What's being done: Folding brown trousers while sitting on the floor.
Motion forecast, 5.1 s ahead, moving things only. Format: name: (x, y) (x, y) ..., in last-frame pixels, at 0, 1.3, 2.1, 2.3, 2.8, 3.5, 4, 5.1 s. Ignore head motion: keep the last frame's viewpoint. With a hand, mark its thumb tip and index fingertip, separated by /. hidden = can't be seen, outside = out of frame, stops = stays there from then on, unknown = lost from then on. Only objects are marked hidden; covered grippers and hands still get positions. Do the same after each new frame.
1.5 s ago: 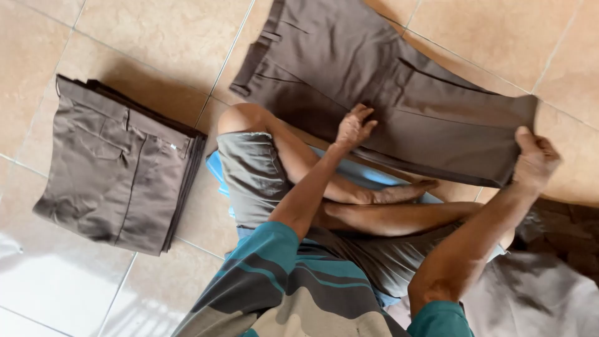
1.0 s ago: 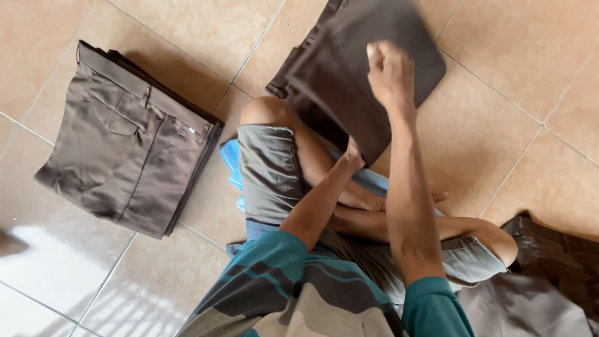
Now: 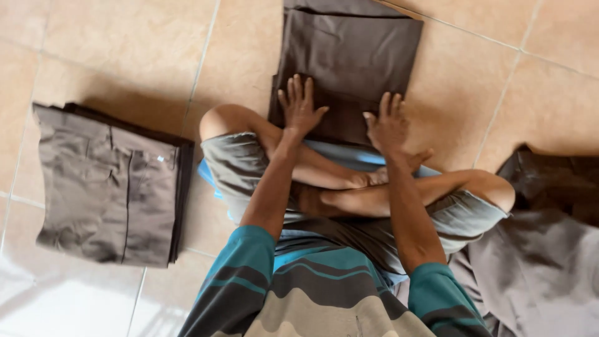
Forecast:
brown trousers: (348, 67) (341, 65) (340, 70) (343, 59) (283, 17) (332, 51) (353, 47) (383, 60)
left hand: (327, 109)/(309, 80) (331, 114)/(304, 78) (288, 80)/(276, 67) (290, 49)/(285, 39) (356, 7)/(368, 13) (287, 95)/(269, 86) (290, 73)/(282, 73) (322, 107)/(323, 114)
right hand: (368, 112)/(389, 94) (357, 98)/(373, 77) (355, 101)/(372, 78) (355, 83)/(371, 70) unknown

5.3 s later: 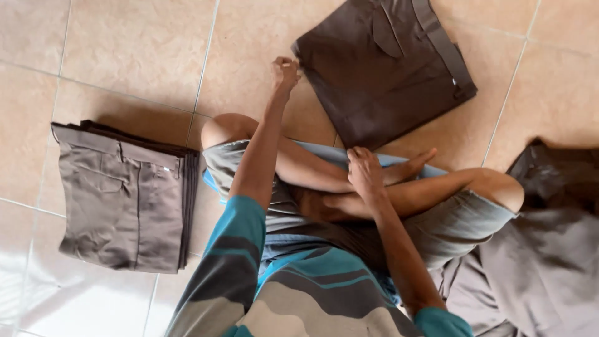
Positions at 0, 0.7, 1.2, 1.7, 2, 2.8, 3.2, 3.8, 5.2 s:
brown trousers: (384, 67) (375, 57) (379, 65) (387, 74) (362, 62) (366, 55) (368, 62) (361, 69) (367, 69)
left hand: (296, 64)/(296, 63) (296, 37)/(292, 40) (304, 66)/(293, 61) (336, 127)/(330, 120) (279, 87)/(270, 79) (312, 103)/(291, 77) (303, 99)/(292, 70) (286, 88)/(277, 77) (302, 89)/(296, 74)
right hand: (351, 162)/(349, 156) (358, 162)/(348, 153) (355, 167)/(348, 160) (351, 155)/(352, 155) (377, 135)/(378, 135) (413, 105)/(423, 103) (398, 124)/(418, 105) (399, 115)/(415, 114) (404, 106)/(424, 102)

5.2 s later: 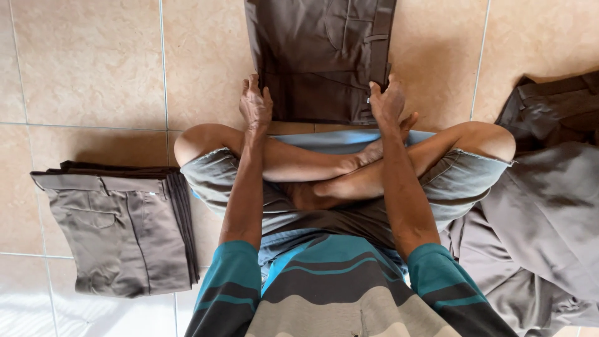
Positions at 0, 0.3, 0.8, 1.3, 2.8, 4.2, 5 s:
brown trousers: (323, 54) (320, 53) (322, 53) (322, 56) (326, 40) (316, 50) (321, 52)
left hand: (266, 89)/(257, 75) (267, 84)/(249, 78) (267, 61)/(253, 62) (271, 63)/(254, 61) (280, 19)/outside (274, 85)/(259, 62) (263, 62)/(243, 57)
right hand: (372, 81)/(392, 73) (375, 75)/(399, 68) (379, 61)/(384, 68) (378, 59)/(390, 65) (356, 68)/(379, 51) (375, 72)/(392, 55) (372, 60)/(385, 57)

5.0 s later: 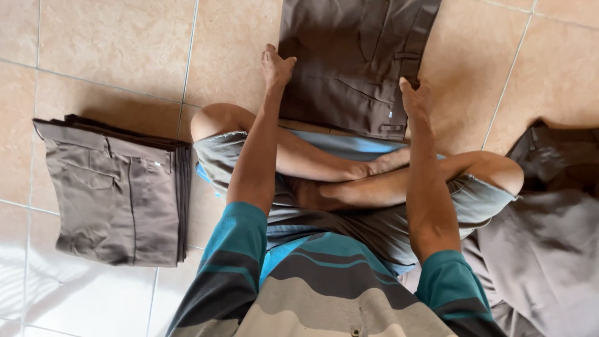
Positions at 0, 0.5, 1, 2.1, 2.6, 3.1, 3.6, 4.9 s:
brown trousers: (354, 61) (354, 53) (201, 65) (116, 210) (110, 183) stops
brown trousers: (543, 262) (543, 262) (543, 262) (543, 262) (543, 262) (543, 262) (543, 262) outside
left hand: (295, 59)/(276, 50) (289, 59)/(288, 44) (101, 115)/(91, 107) (109, 263)/(109, 265) (106, 235)/(74, 273) (300, 72)/(243, 34) outside (584, 224)/(598, 212)
right hand: (403, 79)/(415, 79) (403, 58)/(410, 53) (242, 11)/(243, 13) (143, 156)/(138, 141) (136, 141)/(126, 116) (408, 84)/(459, 54) outside (558, 231)/(559, 233)

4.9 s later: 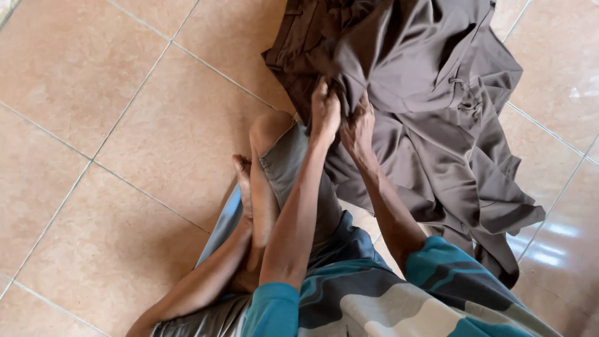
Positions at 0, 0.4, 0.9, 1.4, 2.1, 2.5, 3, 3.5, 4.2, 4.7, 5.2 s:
brown trousers: (402, 61) (295, 64) (136, 184) (155, 191) (100, 255) (122, 239) (132, 245) (132, 274) (146, 253) (144, 244) (142, 247)
left hand: (335, 86)/(332, 67) (214, 61)/(208, 53) (119, 247)/(111, 242) (184, 235)/(175, 245) (129, 276)/(92, 310) (148, 217)/(103, 227) (173, 250)/(168, 233) (103, 276)/(59, 286) (126, 255)/(120, 254) (223, 245)/(203, 246) (153, 226)/(127, 228)
right hand: (338, 105)/(342, 103) (238, 78)/(233, 62) (108, 263)/(95, 254) (248, 147)/(239, 135) (186, 243)/(154, 225) (195, 250)/(193, 237) (157, 204)/(175, 171) (146, 244)/(141, 222) (218, 225)/(192, 221) (184, 206)/(181, 183) (200, 216)/(188, 199)

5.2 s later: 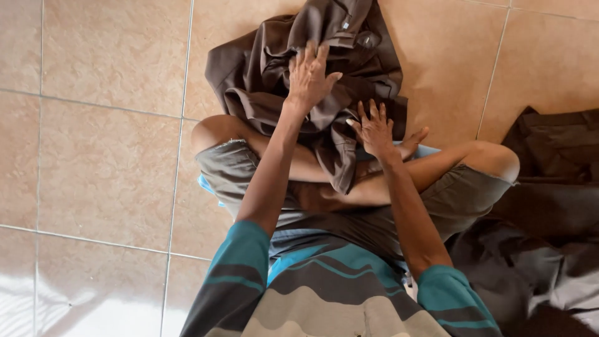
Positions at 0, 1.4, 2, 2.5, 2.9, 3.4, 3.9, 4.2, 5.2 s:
brown trousers: (309, 84) (310, 91) (301, 116) (305, 103) (305, 97) (312, 96) (314, 97) (314, 101) (303, 110)
left hand: (338, 87)/(326, 63) (330, 122)/(316, 96) (353, 152)/(353, 115) (261, 89)/(270, 87) (219, 30)/(216, 58) (324, 101)/(314, 98) (300, 70)/(296, 69) (364, 87)/(364, 77) (360, 124)/(362, 99)
right hand: (350, 122)/(360, 103) (353, 101)/(360, 86) (363, 145)/(353, 133) (359, 135)/(371, 150) (349, 153)/(355, 145) (375, 124)/(379, 122) (378, 103)/(380, 101) (374, 115)/(379, 107) (361, 109)/(361, 95)

